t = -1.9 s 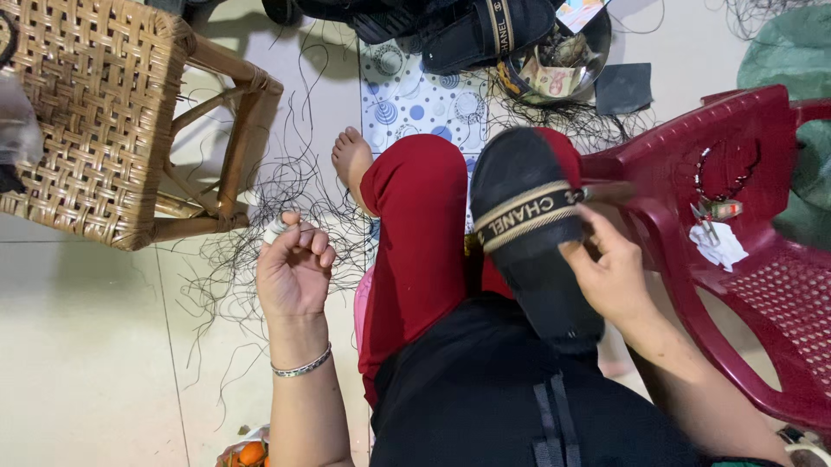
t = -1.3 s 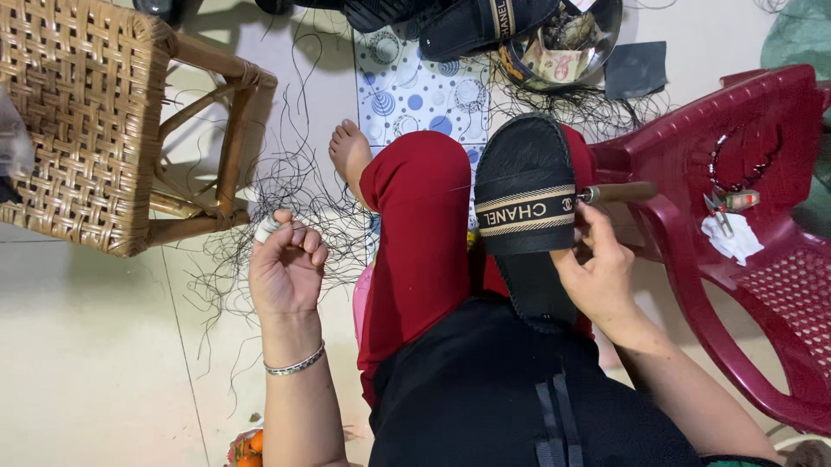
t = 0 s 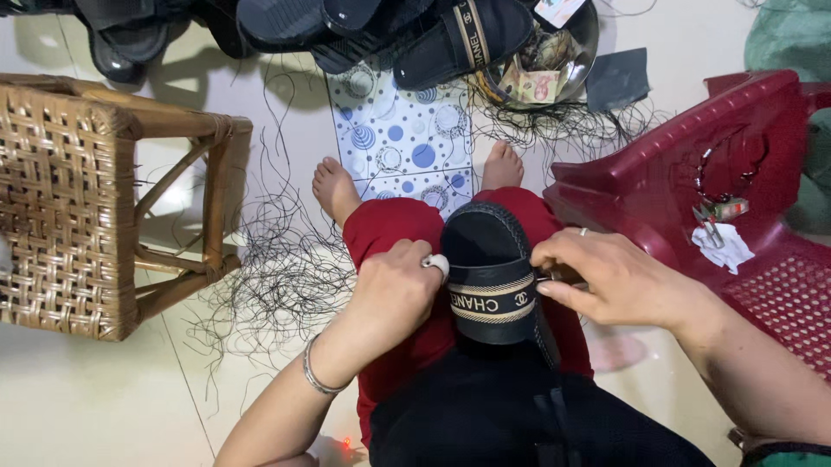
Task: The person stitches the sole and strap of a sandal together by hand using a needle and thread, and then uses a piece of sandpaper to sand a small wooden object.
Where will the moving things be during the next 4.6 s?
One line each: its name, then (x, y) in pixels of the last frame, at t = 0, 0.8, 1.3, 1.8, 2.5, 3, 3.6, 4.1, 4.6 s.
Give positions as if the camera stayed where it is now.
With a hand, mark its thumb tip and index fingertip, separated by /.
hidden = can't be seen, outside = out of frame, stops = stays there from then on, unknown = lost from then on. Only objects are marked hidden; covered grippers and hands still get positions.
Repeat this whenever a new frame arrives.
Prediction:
black Chanel slide sandal: (493, 279) (493, 293) (506, 303) (482, 290) (471, 285) (471, 285) (471, 285) (471, 285) (499, 295)
wooden-handled stitching awl: (552, 274) (549, 262) (587, 276) (652, 296) (607, 285) (579, 278) hidden hidden (551, 282)
left hand: (424, 274)/(422, 282) (492, 263)/(478, 249) (499, 273)/(496, 270) (443, 269)/(506, 219) (377, 242)/(383, 227) (431, 279)/(390, 299) (425, 247)/(383, 250) (356, 256)/(300, 198) (497, 337)/(498, 251)
right hand: (543, 291)/(539, 262) (533, 279)/(522, 255) (599, 313)/(551, 265) (626, 319)/(594, 268) (505, 241)/(506, 237) (547, 269)/(552, 235) (556, 258)/(538, 300) (588, 277)/(564, 243) (549, 299)/(507, 273)

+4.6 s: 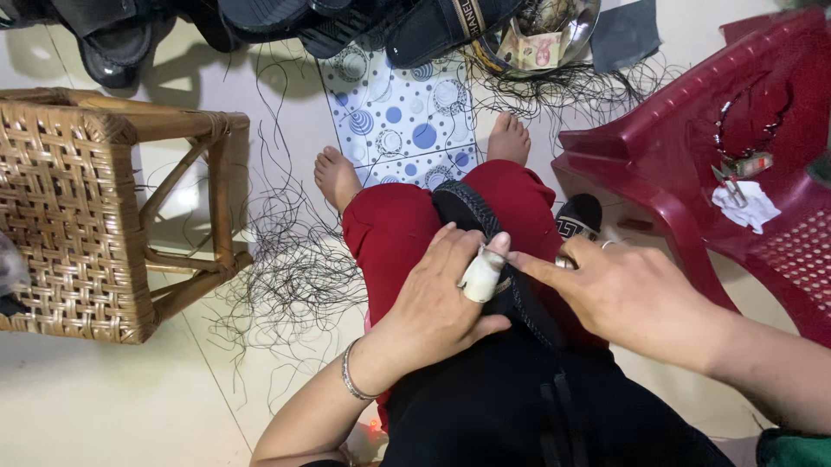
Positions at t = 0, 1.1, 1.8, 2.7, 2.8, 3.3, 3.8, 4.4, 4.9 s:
black Chanel slide sandal: (509, 279) (497, 270) (490, 277) (491, 268) (491, 268) (491, 268) (491, 268) (486, 278) (490, 271)
wooden-handled stitching awl: (561, 262) (546, 267) (651, 290) (625, 290) (622, 290) (606, 291) (606, 264) (576, 257) (577, 263)
black sewing thread: hidden hidden (556, 268) (552, 245) (550, 251) (537, 294) (440, 237) hidden hidden
left hand: (509, 322)/(503, 236) (466, 238)/(466, 237) (475, 242)/(472, 243) (299, 227)/(294, 199) (390, 242)/(401, 223) (480, 300)/(482, 225) (414, 245)/(401, 234) (474, 244)/(472, 207) (502, 236)/(478, 216)
right hand: (561, 280)/(515, 257) (536, 278)/(537, 243) (627, 315)/(603, 278) outside (815, 126)/(812, 110) (566, 298)/(553, 297) (602, 219)/(604, 248) (573, 287)/(529, 259) (576, 287)/(533, 253)

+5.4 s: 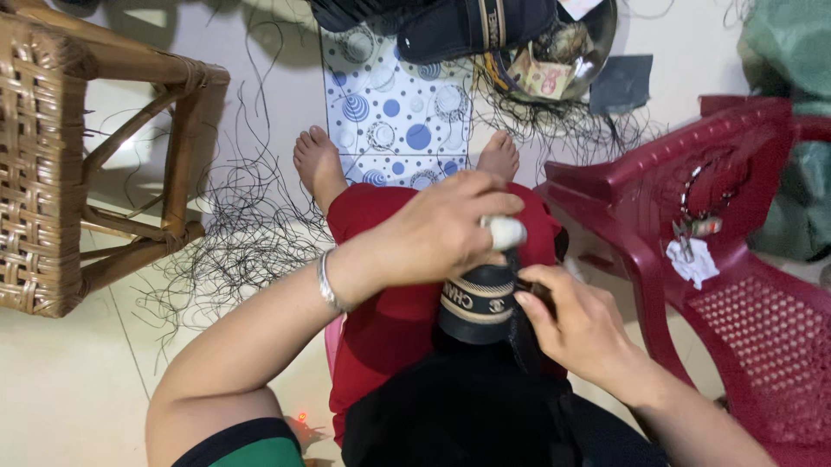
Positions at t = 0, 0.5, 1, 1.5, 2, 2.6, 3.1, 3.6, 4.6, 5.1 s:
black Chanel slide sandal: (480, 296) (482, 303) (485, 302) (484, 308) (499, 313) (509, 328) (503, 325) (500, 318) (494, 300) (494, 300)
wooden-handled stitching awl: (539, 293) (549, 302) (543, 310) (638, 330) (610, 333) (571, 337) (582, 339) (594, 346) hidden hidden
black sewing thread: hidden hidden hidden (555, 306) (562, 329) hidden hidden hidden (556, 319) (445, 231)
left hand: (505, 264)/(476, 248) (489, 294)/(503, 288) (473, 271)/(475, 265) (479, 281)/(473, 283) (452, 254)/(462, 220) (467, 289)/(471, 263) (473, 302)/(475, 271) (471, 309)/(470, 274) (403, 257)/(441, 281) (278, 118)/(319, 156)
right hand: (522, 300)/(523, 278) (531, 308)/(534, 278) (528, 313)/(529, 278) (636, 355)/(599, 305) (656, 371)/(644, 376) (535, 340)/(538, 323) (553, 333)/(548, 340) (553, 338)/(550, 343) (620, 270)/(618, 256) (617, 274)/(596, 319)

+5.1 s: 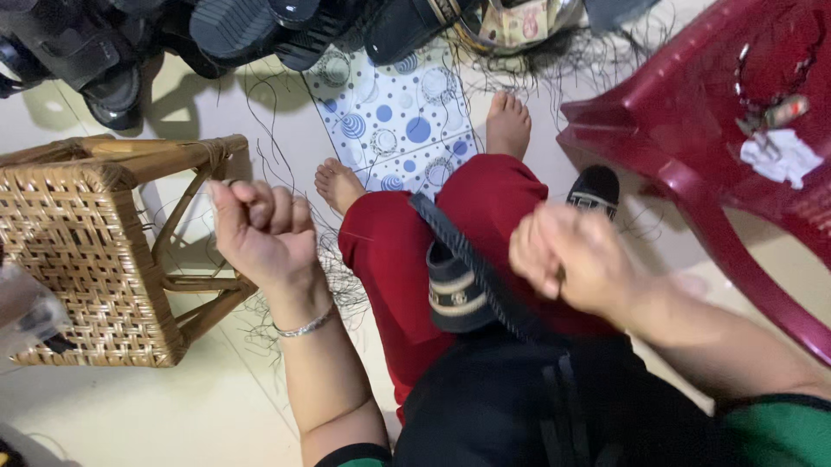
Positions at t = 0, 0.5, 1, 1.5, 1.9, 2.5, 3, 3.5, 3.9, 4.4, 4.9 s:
black Chanel slide sandal: (465, 275) (465, 275) (497, 288) (462, 245) (477, 276) (482, 276) (488, 281) (483, 274) stops
wooden-handled stitching awl: hidden hidden (550, 270) (527, 274) (510, 277) (525, 275) (539, 268) (621, 279) (669, 229) (722, 173) (812, 121)
black sewing thread: (370, 236) hidden hidden hidden hidden hidden hidden (530, 283) hidden hidden hidden
left hand: (219, 185)/(256, 205) (449, 306)/(396, 247) (503, 328)/(483, 266) (500, 332)/(468, 264) (436, 300)/(437, 288) (445, 252)/(452, 251) (458, 266)/(446, 254) (442, 250)/(439, 237) (415, 252)/(417, 240) (379, 271)/(385, 244) (261, 279)/(241, 271)
right hand: (544, 230)/(548, 279) (565, 264)/(525, 226) (543, 295)/(495, 263) (495, 292)/(496, 264) (506, 289)/(503, 259) (515, 287)/(513, 249) (517, 292)/(506, 257) (583, 308)/(606, 297) (533, 258)/(525, 257) (686, 146)/(692, 147) (784, 101)/(788, 116)

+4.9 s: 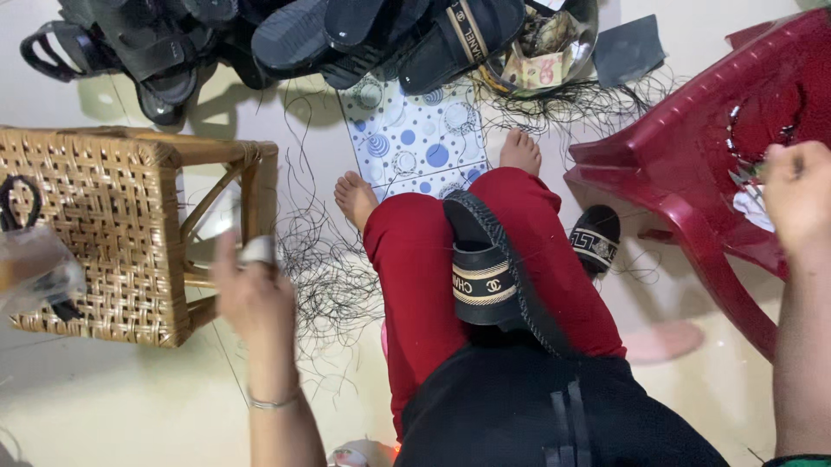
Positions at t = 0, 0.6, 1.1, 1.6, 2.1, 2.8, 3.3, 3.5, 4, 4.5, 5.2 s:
wooden-handled stitching awl: (795, 166) (591, 277) (588, 242) (573, 245) (560, 248) (566, 258) (530, 252) (530, 250) (546, 263) (656, 271) (741, 196)
black sewing thread: hidden (529, 268) (477, 258) (432, 249) hidden hidden hidden hidden hidden (550, 271) (506, 224)
left hand: (281, 256)/(262, 247) (461, 298)/(475, 264) (427, 249)/(400, 246) (399, 239)/(390, 199) (485, 248)/(460, 231) (492, 234)/(463, 219) (475, 232)/(475, 195) (441, 234)/(429, 243) (462, 242)/(460, 237) (474, 247)/(463, 246) (445, 269)/(428, 269)
right hand: (771, 147)/(774, 161) (553, 287)/(543, 283) (564, 229)/(564, 263) (585, 276)/(532, 240) (555, 276)/(513, 252) (569, 280)/(522, 254) (513, 261)/(513, 238) (523, 266)/(519, 235) (525, 268)/(526, 240) (640, 291)/(609, 243) (641, 182)/(626, 177)

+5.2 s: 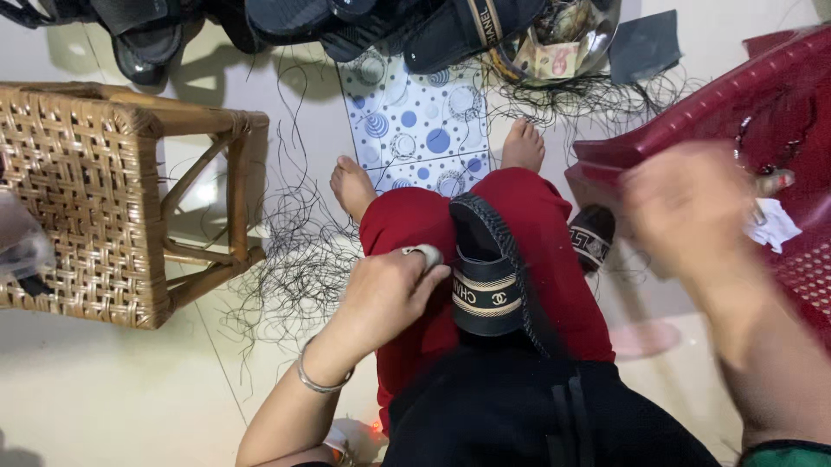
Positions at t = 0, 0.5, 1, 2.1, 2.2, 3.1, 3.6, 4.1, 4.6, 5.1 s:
black Chanel slide sandal: (492, 276) (492, 276) (492, 276) (493, 259) (487, 271) (494, 281) stops
wooden-handled stitching awl: (753, 214) (590, 297) hidden hidden (532, 268) (577, 269) (617, 295) (595, 298) (827, 172) (592, 307)
black sewing thread: (513, 233) (479, 192) (424, 202) hidden hidden hidden (541, 290) hidden hidden hidden
left hand: (447, 273)/(428, 272) (471, 143)/(441, 169) (318, 121)/(332, 133) (496, 286)/(452, 279) (459, 238)/(469, 229) (476, 263)/(471, 250) (454, 236)/(459, 213) (423, 241)/(428, 227) (342, 242)/(334, 224) (472, 335)/(490, 284)
right hand: (651, 192)/(636, 185) (553, 303)/(540, 290) (588, 195)/(588, 193) (519, 280)/(519, 256) (526, 278)/(527, 253) (552, 287)/(548, 261) (577, 298)/(593, 296) (564, 273)/(546, 267) (782, 152)/(794, 127) (554, 310)/(549, 306)

